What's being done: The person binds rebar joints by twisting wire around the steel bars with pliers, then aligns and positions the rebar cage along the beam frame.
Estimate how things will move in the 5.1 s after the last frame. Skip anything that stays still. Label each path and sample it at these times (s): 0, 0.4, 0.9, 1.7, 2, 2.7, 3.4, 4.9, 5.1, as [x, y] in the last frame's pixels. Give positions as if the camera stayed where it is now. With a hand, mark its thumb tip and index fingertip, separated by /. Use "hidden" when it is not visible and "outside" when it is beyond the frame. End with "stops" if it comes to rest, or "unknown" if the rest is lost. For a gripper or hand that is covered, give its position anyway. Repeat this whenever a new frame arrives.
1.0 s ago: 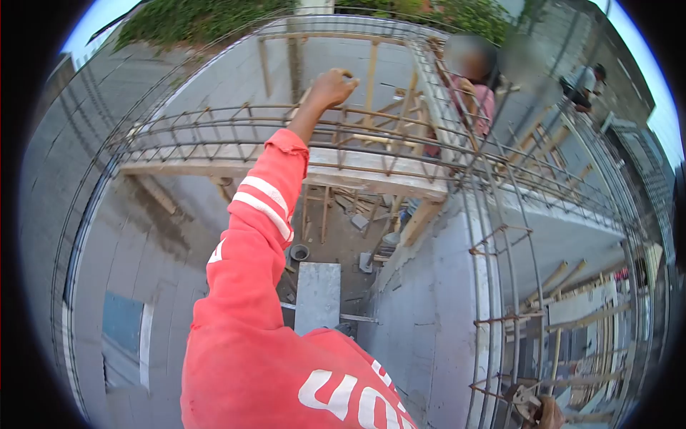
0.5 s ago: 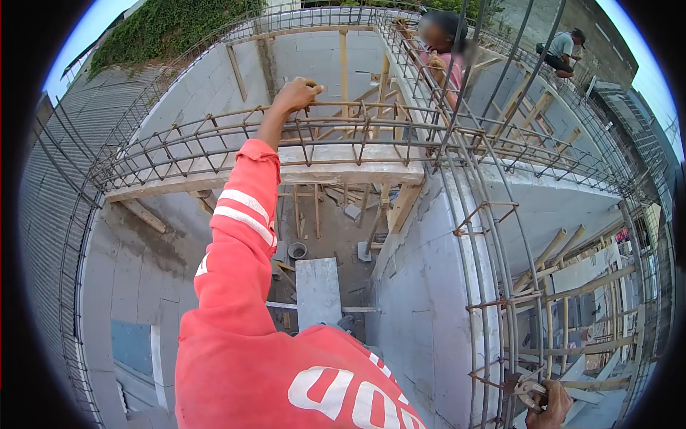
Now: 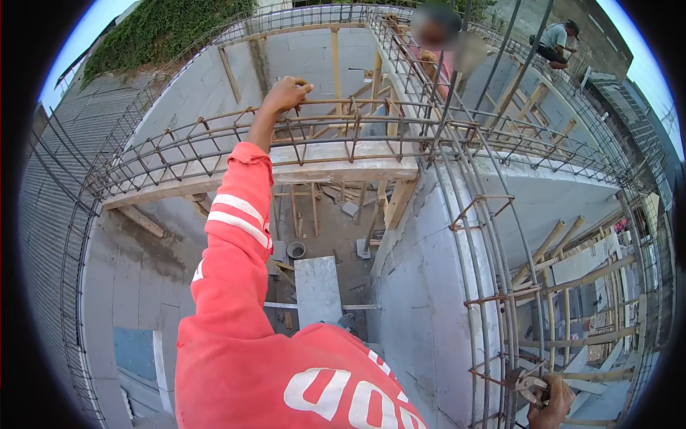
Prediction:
metal pliers: [531, 387] [530, 388] [536, 376] [534, 375] [532, 378] [534, 384] [548, 373] hidden hidden
left hand: [312, 86]/[307, 87] [312, 86]/[308, 87] [313, 85]/[306, 84] [313, 87]/[310, 87] [313, 87]/[310, 88] [312, 88]/[309, 88] [317, 102]/[316, 99] [247, 111]/[249, 106] [250, 122]/[253, 115]
right hand: [540, 390]/[545, 375] [541, 386]/[547, 373] [542, 388]/[546, 372] [540, 392]/[547, 370] [539, 393]/[548, 370] [536, 388]/[547, 372] [558, 393]/[564, 370] [591, 163]/[593, 160] [574, 181]/[574, 175]

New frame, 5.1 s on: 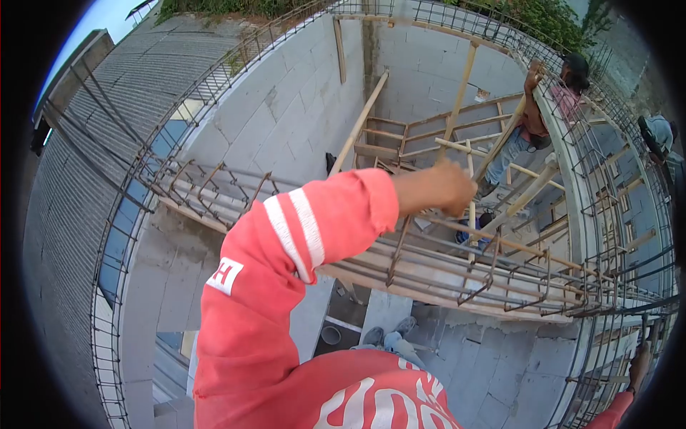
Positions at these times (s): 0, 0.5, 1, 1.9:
left hand: [455, 213]/[454, 194] [447, 232]/[449, 208] [453, 242]/[458, 223] [468, 237]/[464, 218]
right hand: [639, 351]/[641, 345] [617, 355]/[621, 346] [604, 361]/[607, 358] [597, 359]/[600, 360]

